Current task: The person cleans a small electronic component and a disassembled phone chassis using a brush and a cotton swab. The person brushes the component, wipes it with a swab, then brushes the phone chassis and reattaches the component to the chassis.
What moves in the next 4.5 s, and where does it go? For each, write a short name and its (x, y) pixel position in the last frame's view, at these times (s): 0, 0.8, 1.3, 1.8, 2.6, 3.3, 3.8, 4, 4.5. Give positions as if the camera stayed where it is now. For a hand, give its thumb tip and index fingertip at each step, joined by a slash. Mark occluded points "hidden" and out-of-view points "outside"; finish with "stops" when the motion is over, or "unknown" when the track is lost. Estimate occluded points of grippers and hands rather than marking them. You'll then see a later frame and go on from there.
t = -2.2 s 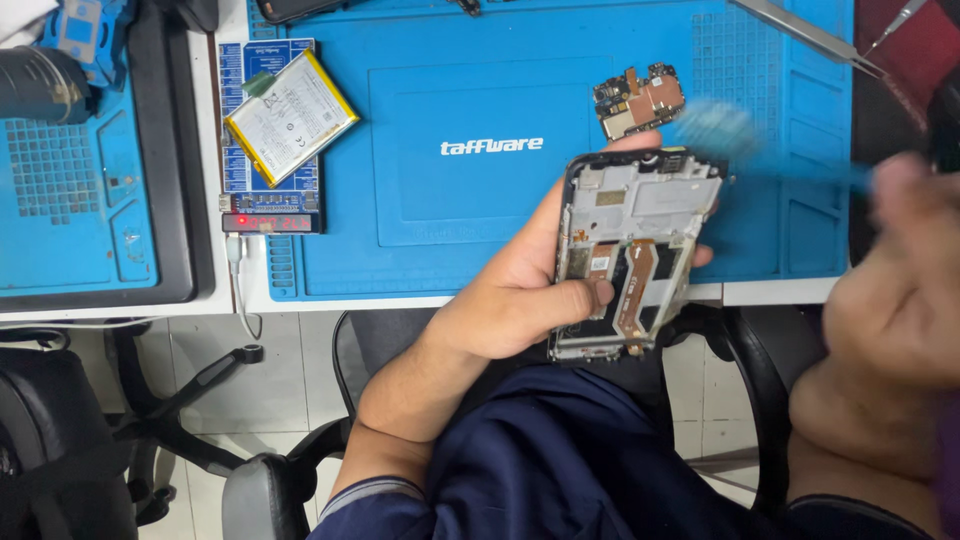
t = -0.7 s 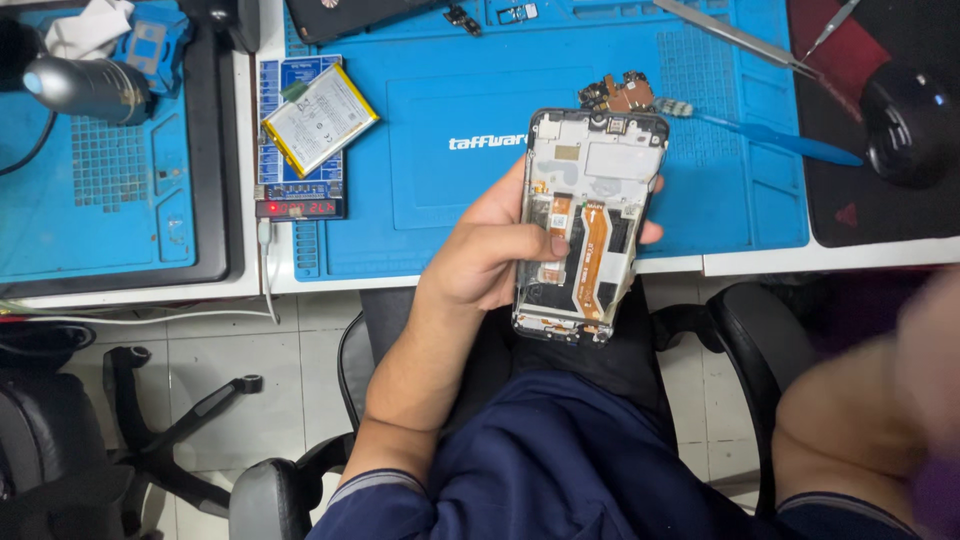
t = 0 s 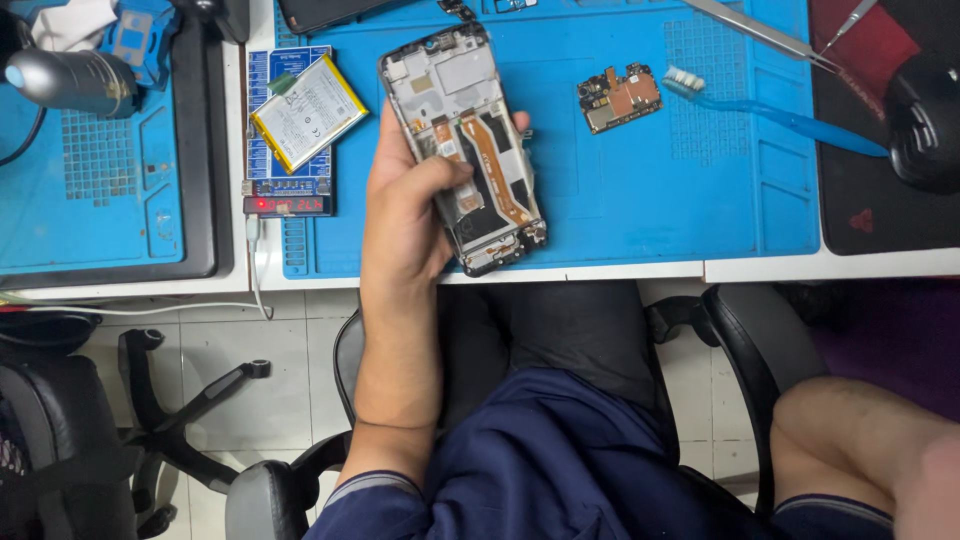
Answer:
disassembled phone chassis: (463, 150) (492, 180) (509, 189) (507, 184) (521, 191) (521, 191) (527, 153) (540, 123) (582, 133)
left hand: (459, 174)/(449, 70) (484, 168)/(421, 65) (495, 164)/(429, 64) (484, 136)/(449, 57) (602, 137)/(608, 14) (599, 121)/(541, 17) (560, 168)/(487, 60) (563, 161)/(489, 57) (543, 155)/(535, 98)
right hand: (766, 243)/(776, 213) (609, 97)/(601, 64) (620, 96)/(628, 76) (638, 76)/(621, 64) (630, 66)/(616, 62) (638, 23)/(627, 29) (619, 63)/(613, 42) (619, 63)/(616, 41) (643, 62)/(639, 39)

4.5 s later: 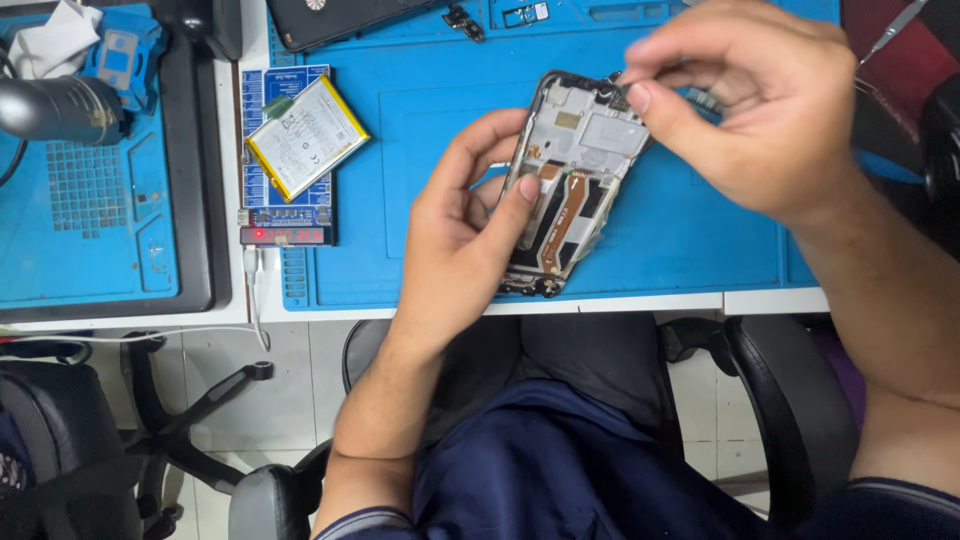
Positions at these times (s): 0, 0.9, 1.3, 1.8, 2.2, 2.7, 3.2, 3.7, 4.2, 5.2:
disassembled phone chassis: (570, 183) (601, 175) (600, 191) (603, 200) (584, 197) (521, 175) (540, 189) (557, 185) (540, 178) (509, 219)
blue toothbrush: (791, 141) (791, 141) (791, 141) (791, 141) (791, 141) (791, 141) (791, 141) (791, 141) (791, 141) (662, 199)
small circuit board with copper shielding: (618, 84) (618, 84) (618, 84) (618, 84) (618, 84) (612, 112) (650, 32) (603, 57) (684, 43) (569, 133)
left hand: (532, 187)/(523, 121) (560, 201)/(548, 131) (560, 210)/(552, 140) (569, 215)/(562, 153) (537, 207)/(523, 139) (484, 183)/(463, 105) (522, 186)/(489, 101) (536, 186)/(500, 103) (518, 182)/(468, 98) (454, 166)/(536, 108)
right hand: (642, 88)/(637, 65) (649, 103)/(651, 85) (638, 111)/(643, 99) (638, 127)/(649, 71) (689, 82)/(676, 57) (609, 161)/(631, 57) (699, 40)/(711, 1) (669, 37)/(679, 31) (685, 31)/(676, 39) (749, 217)/(685, 204)

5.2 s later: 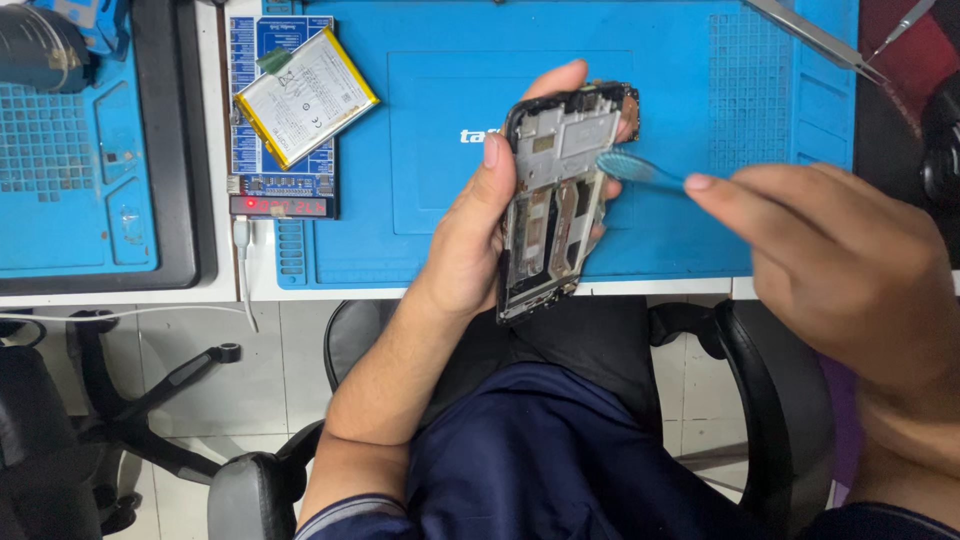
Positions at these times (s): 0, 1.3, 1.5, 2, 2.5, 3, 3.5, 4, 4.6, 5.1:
disassembled phone chassis: (558, 199) (558, 210) (562, 208) (559, 207) (561, 215) (562, 223) (557, 221) (557, 226) (536, 220) (535, 214)
blue toothbrush: (693, 186) (693, 218) (692, 219) (731, 178) (769, 149) (720, 135) (714, 128) (772, 92) (811, 123) (848, 152)
small circuit board with copper shielding: (618, 110) (618, 110) (618, 110) (618, 110) (618, 110) (618, 110) (618, 110) (618, 110) (618, 110) outside
left hand: (482, 138)/(562, 80) (480, 122)/(567, 78) (486, 122)/(572, 79) (486, 119)/(576, 80) (486, 119)/(581, 87) (514, 130)/(598, 91) (505, 129)/(599, 110) (503, 132)/(591, 89) (453, 127)/(541, 65) (451, 122)/(539, 60)
right hand: (772, 209)/(712, 192) (730, 225)/(685, 216) (720, 229)/(679, 219) (777, 190)/(722, 173) (772, 188)/(719, 148) (713, 160)/(678, 140) (687, 161)/(652, 148) (769, 133)/(728, 113) (661, 132)/(654, 81) outside

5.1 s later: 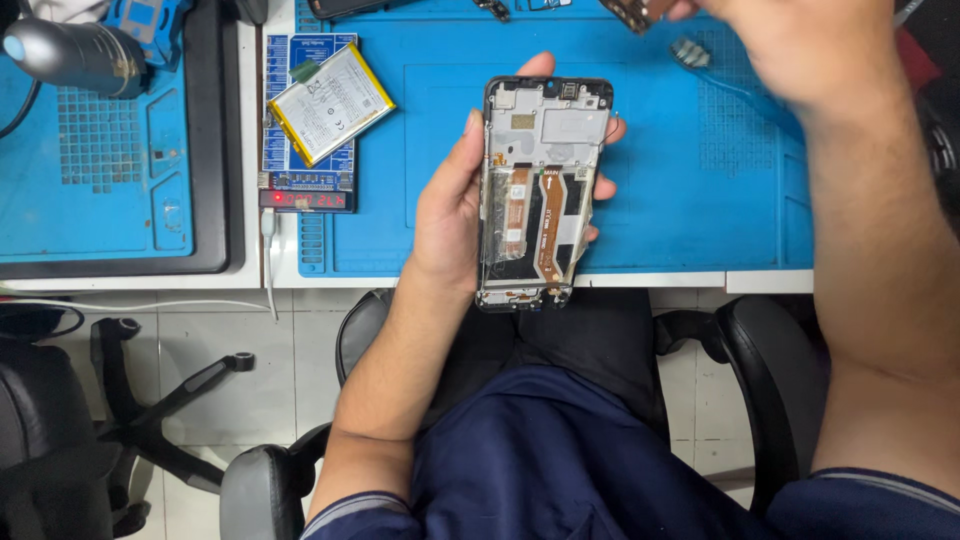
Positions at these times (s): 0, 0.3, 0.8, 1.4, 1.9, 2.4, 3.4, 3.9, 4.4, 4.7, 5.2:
disassembled phone chassis: (540, 192) (542, 189) (544, 187) (546, 183) (588, 100) (589, 107) (586, 112) (586, 117) (592, 123) (596, 119) (610, 126)
small circuit board with copper shielding: (638, 8) (582, 79) (566, 100) (553, 105) (616, 46) (611, 51) (612, 54) (611, 58) (616, 65) (616, 63) (638, 75)
left hand: (470, 111)/(541, 64) (474, 109)/(552, 71) (478, 109)/(565, 94) (480, 96)/(545, 50) (546, 10)/(577, 31) (546, 30)/(564, 30) (545, 34)/(560, 42) (552, 39)/(560, 37) (567, 46)/(571, 47) (595, 71)/(579, 18) (619, 90)/(601, 27)
right hand: (687, 0)/(674, 3) (643, 66)/(651, 50) (624, 91)/(630, 71) (608, 91)/(608, 70) (672, 17)/(673, 16) (680, 23)/(679, 17) (653, 95)/(680, 50) (654, 86)/(675, 54) (657, 54)/(651, 52) (660, 56)/(656, 53) (668, 41)/(657, 49)

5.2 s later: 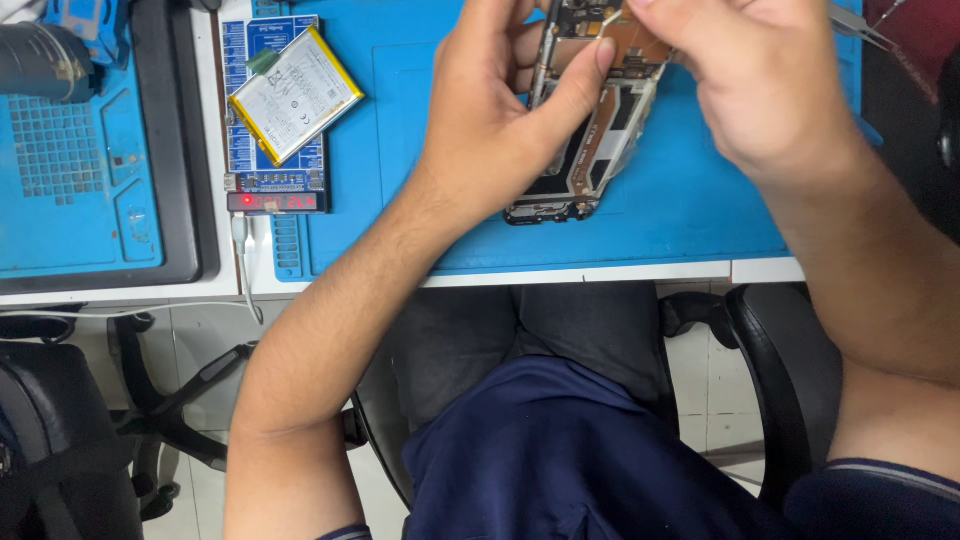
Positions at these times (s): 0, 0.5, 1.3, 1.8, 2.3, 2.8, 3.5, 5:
disassembled phone chassis: (593, 102) (597, 101) (592, 98) (594, 89) (594, 85) (627, 48) (550, 24) (561, 115)
small circuit board with copper shielding: (618, 42) (622, 44) (615, 42) (619, 32) (623, 22) hidden hidden (562, 49)
left hand: (601, 58)/outside (571, 20)/outside (560, 18)/(567, 12) (579, 63)/(572, 1) (572, 67)/outside (564, 49)/outside (517, 8)/outside (574, 73)/(535, 10)
right hand: outside/(644, 6) outside/(640, 18) (639, 13)/(631, 20) (622, 78)/(615, 0) (628, 51)/(640, 22) (660, 3)/outside (600, 62)/outside (638, 90)/(654, 32)

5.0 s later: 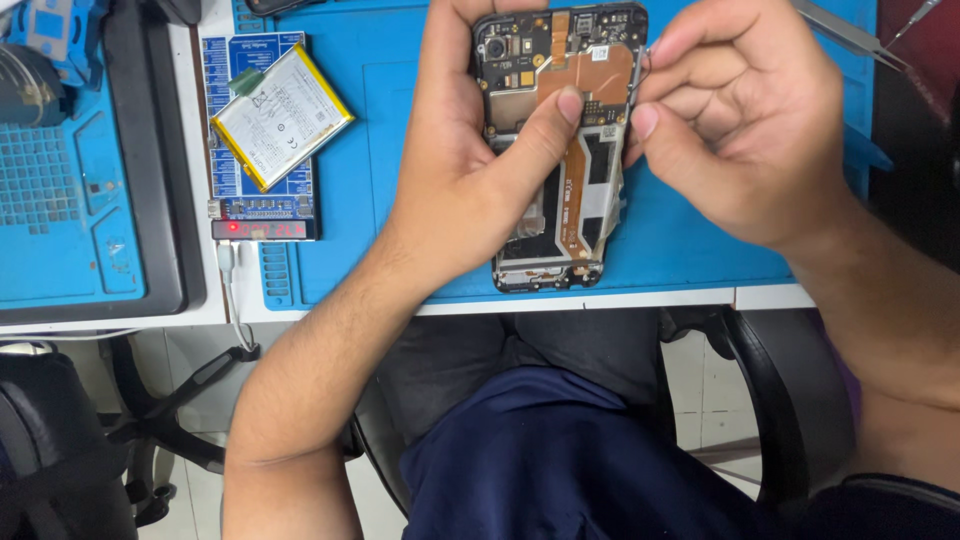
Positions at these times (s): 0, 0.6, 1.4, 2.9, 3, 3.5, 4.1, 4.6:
disassembled phone chassis: (558, 147) (563, 149) (567, 153) (582, 158) (578, 156) (580, 158) (590, 174) (595, 167)
small circuit board with copper shielding: (561, 72) (567, 77) (572, 86) (584, 103) (581, 100) (584, 105) (596, 124) (599, 135)
left hand: (574, 100)/(530, 27) (579, 107)/(540, 37) (581, 118)/(545, 46) (591, 132)/(556, 61) (590, 133)/(552, 59) (593, 132)/(556, 61) (593, 152)/(570, 84) (599, 163)/(572, 92)
right hand: (647, 112)/(668, 47) (651, 131)/(675, 53) (652, 114)/(663, 72) (666, 100)/(670, 77) (667, 99)/(667, 77) (660, 105)/(667, 80) (665, 130)/(641, 76) (677, 105)/(646, 80)

